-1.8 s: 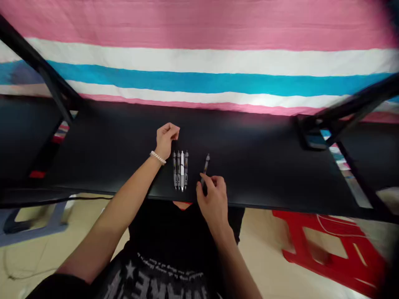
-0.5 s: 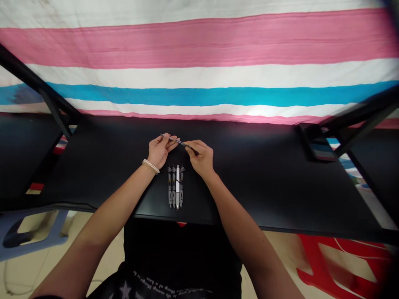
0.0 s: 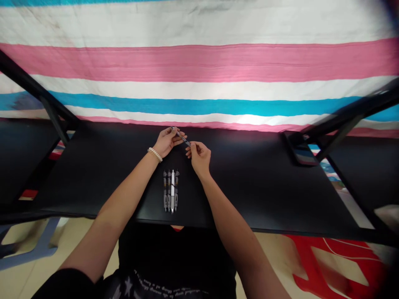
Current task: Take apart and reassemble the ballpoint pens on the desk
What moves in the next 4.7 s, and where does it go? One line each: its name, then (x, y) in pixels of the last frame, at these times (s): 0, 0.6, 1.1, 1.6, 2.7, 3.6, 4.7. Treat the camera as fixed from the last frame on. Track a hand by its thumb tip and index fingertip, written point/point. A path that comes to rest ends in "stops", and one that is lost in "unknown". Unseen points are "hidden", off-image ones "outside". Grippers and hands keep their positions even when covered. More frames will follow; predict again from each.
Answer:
gray ballpoint pen: (183, 139) (175, 143) (174, 141) (176, 139) (175, 140) (174, 140) (161, 148)
left hand: (178, 127)/(179, 131) (166, 134)/(167, 138) (166, 133)/(166, 135) (162, 130)/(163, 134) (166, 132)/(167, 135) (165, 131)/(167, 134) (149, 131)/(149, 141)
right hand: (192, 141)/(188, 144) (181, 150)/(183, 142) (185, 145)/(183, 144) (187, 145)/(188, 143) (185, 148)/(186, 146) (182, 148)/(183, 145) (186, 146)/(183, 153)

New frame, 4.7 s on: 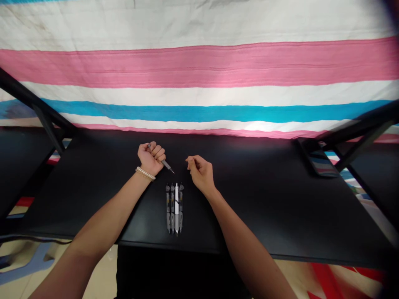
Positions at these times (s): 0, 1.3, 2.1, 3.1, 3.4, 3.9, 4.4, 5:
gray ballpoint pen: (161, 159) (161, 160) (200, 150) stops
left hand: (149, 140)/(149, 151) (149, 140)/(149, 151) (169, 140)/(179, 143) (174, 146)/(163, 152) (175, 147)/(165, 152) (176, 148)/(165, 153) unknown
right hand: (189, 157)/(186, 164) (189, 157)/(186, 165) (198, 159)/(194, 156) (196, 225)/(179, 212) (194, 225)/(178, 212) (187, 226)/(178, 213) stops

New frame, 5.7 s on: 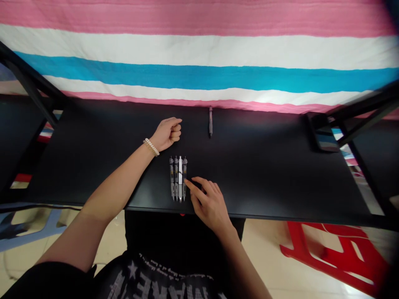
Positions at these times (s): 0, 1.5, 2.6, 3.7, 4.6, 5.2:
gray ballpoint pen: (185, 178) (200, 176) (182, 126) (179, 124) stops
left hand: (183, 120)/(170, 126) (184, 121)/(170, 125) (174, 114)/(174, 119) (168, 110)/(169, 113) (163, 108)/(165, 109) (168, 109)/(168, 110)
right hand: (195, 192)/(184, 180) (199, 188)/(195, 187) (189, 133)/(184, 129) (192, 130)/(189, 128) (196, 128)/(192, 126) (188, 133)/(189, 125)

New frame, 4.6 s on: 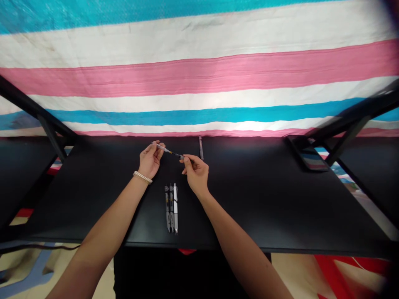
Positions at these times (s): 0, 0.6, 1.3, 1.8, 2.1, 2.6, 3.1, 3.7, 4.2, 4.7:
gray ballpoint pen: (173, 153) (172, 153) (172, 153) (174, 154) (172, 154) (169, 152) (166, 157) (155, 158) stops
left hand: (157, 142)/(159, 142) (161, 142)/(161, 143) (161, 143)/(162, 143) (163, 143)/(163, 143) (162, 143)/(163, 143) (152, 139)/(165, 143) (144, 140)/(157, 152) (140, 144)/(144, 154) stops
right hand: (185, 157)/(182, 156) (178, 162)/(180, 155) (179, 161)/(179, 158) (180, 160)/(179, 159) (179, 161)/(178, 159) (179, 161)/(175, 163) (174, 166)/(171, 171) (181, 158)/(177, 163) (180, 159)/(177, 166) (180, 159)/(177, 167)

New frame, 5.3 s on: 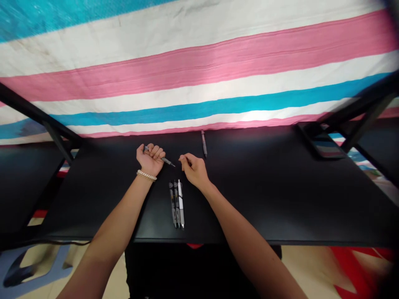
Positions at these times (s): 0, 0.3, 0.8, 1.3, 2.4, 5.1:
gray ballpoint pen: (160, 157) (161, 157) (169, 152) (194, 148) (200, 144) (200, 143)
left hand: (143, 142)/(147, 153) (144, 141)/(149, 152) (148, 138)/(171, 140) (161, 141)/(172, 145) (166, 142)/(169, 150) unknown
right hand: (181, 156)/(179, 164) (177, 159)/(177, 159) (178, 164)/(172, 163) (194, 155)/(190, 154) (192, 156)/(190, 156) (178, 191)/(176, 188)

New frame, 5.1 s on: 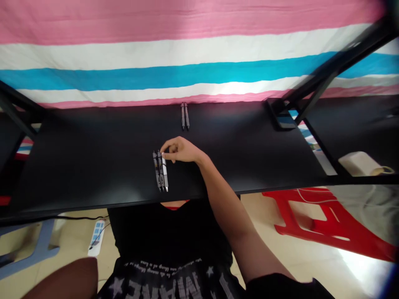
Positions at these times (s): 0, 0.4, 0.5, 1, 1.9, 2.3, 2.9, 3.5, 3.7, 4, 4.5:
white ballpoint pen with gray grip: (165, 172) (171, 169) (172, 159) (163, 133) (160, 121) (160, 121) (159, 121) (170, 120) (167, 121) (163, 121) (162, 123)
right hand: (163, 157)/(161, 156) (165, 166)/(168, 167) (168, 159)/(169, 159) (163, 134)/(166, 134) (168, 125)/(168, 116) (170, 125)/(167, 122) (168, 124)/(168, 118) (181, 117)/(177, 122) (178, 117)/(174, 123) (177, 117)/(173, 123) (169, 126)/(169, 128)

